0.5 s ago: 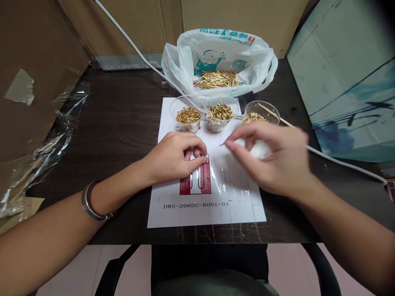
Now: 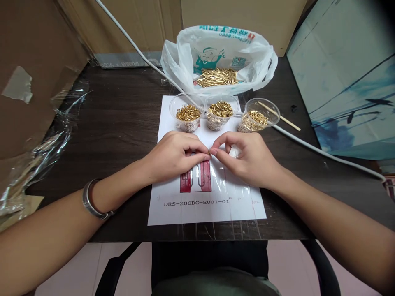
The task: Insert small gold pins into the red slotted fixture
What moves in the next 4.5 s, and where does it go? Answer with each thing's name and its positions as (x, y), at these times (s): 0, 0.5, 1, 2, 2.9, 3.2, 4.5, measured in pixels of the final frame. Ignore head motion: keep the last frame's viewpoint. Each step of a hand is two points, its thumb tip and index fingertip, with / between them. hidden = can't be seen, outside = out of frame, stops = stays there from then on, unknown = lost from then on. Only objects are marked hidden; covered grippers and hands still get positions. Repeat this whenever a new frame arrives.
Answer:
crumpled white tissue: (234, 152) (235, 152) (235, 151) (230, 147) (217, 150) (215, 149) (211, 148)
right hand: (213, 152)/(213, 153) (214, 152)/(214, 153) (214, 152)/(214, 152) (220, 156)/(217, 144) (217, 152)/(210, 152) (214, 153)/(207, 143) (213, 147)/(222, 157)

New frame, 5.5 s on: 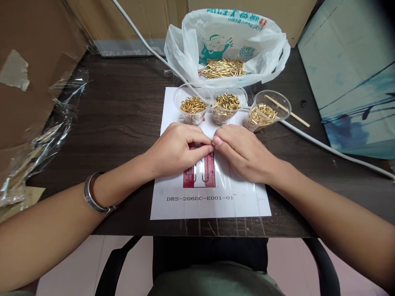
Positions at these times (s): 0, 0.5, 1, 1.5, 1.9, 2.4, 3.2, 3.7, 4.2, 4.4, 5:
left hand: (212, 147)/(214, 154) (213, 148)/(213, 152) (213, 149)/(213, 151) (212, 150)/(213, 153) (212, 150)/(212, 154) (212, 150)/(213, 154) (212, 151)/(213, 153) (210, 151)/(213, 152) (210, 154)/(213, 153) (210, 155)/(214, 152) (209, 144)/(210, 148)
right hand: (214, 141)/(224, 151) (215, 142)/(223, 151) (214, 143)/(221, 152) (214, 143)/(220, 153) (214, 143)/(221, 154) (215, 145)/(223, 154) (216, 146)/(223, 154) (214, 146)/(222, 155) (214, 147)/(219, 154) (217, 146)/(222, 155) (216, 152)/(213, 149)

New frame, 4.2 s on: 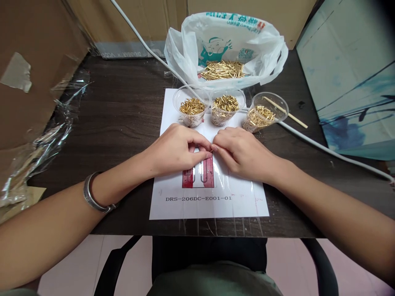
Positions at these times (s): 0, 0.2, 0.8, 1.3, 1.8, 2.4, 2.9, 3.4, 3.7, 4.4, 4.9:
crumpled white tissue: hidden hidden (229, 149) (228, 150) (246, 139) (245, 157) (227, 61) (197, 96) (194, 86) (236, 142) (231, 95)
small gold pin: hidden hidden (208, 150) (209, 148) (217, 139) (220, 144) hidden hidden hidden hidden hidden
small gold pin: hidden hidden hidden hidden hidden hidden hidden hidden hidden (207, 134) (218, 144)
left hand: (209, 155)/(212, 153) (209, 156)/(213, 153) (207, 145)/(209, 149) (207, 143)/(209, 147) (214, 144)/(215, 146) (218, 147)/(218, 150) (217, 151)/(213, 160) (217, 155)/(215, 162) (216, 155)/(215, 160) (209, 139)/(217, 130) (213, 148)/(216, 149)
right hand: (213, 148)/(217, 155) (216, 147)/(220, 156) (215, 153)/(211, 150) (222, 153)/(213, 147) (221, 141)/(220, 140) (233, 154)/(225, 152) (220, 73)/(222, 68) (196, 107)/(189, 104) (189, 98)/(186, 98) (216, 142)/(206, 140) (224, 108)/(218, 105)

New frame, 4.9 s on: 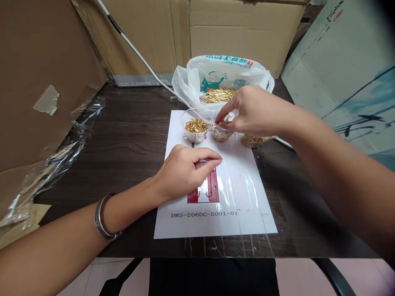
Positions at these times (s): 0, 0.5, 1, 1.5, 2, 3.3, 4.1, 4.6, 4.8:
crumpled white tissue: (231, 116) (228, 117) (257, 123) (248, 156) (247, 154) (245, 154) (243, 157) (240, 159) (241, 160)
small gold pin: hidden hidden (226, 118) (220, 152) (220, 153) (220, 154) (219, 159) (218, 163) (218, 163)
right hand: (225, 127)/(220, 124) (224, 127)/(218, 126) (234, 125)/(226, 123) (225, 155)/(222, 156) (223, 154)/(223, 155) (223, 155)/(223, 157) (222, 160)/(222, 160) (221, 167)/(221, 165) (220, 167)/(220, 166)

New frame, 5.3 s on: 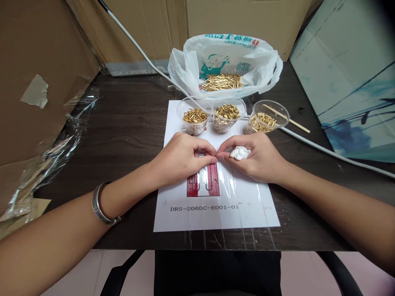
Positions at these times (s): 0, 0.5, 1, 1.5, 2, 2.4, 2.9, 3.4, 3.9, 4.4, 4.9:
crumpled white tissue: (240, 153) (240, 152) (230, 148) (225, 154) (218, 155) stops
right hand: (217, 161)/(219, 157) (218, 160)/(219, 157) (229, 154)/(224, 154) (224, 162)/(223, 158) (219, 155)/(227, 163) (220, 153)/(224, 158) (220, 156)/(224, 159) (221, 158)/(225, 159) (221, 157)/(224, 158) (221, 157)/(222, 160) (219, 157)/(221, 160)

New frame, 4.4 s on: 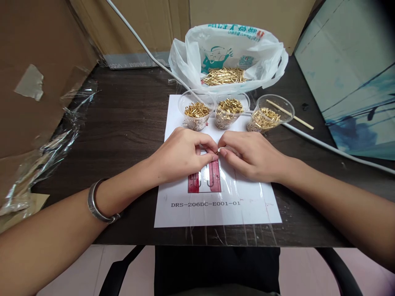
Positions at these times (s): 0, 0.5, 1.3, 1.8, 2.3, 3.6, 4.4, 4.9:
left hand: (215, 156)/(218, 155) (215, 155)/(219, 155) (216, 155)/(217, 157) (216, 155)/(215, 158) (217, 156)/(217, 158) (217, 155)/(219, 158) (219, 154)/(217, 159) (217, 154)/(213, 164)

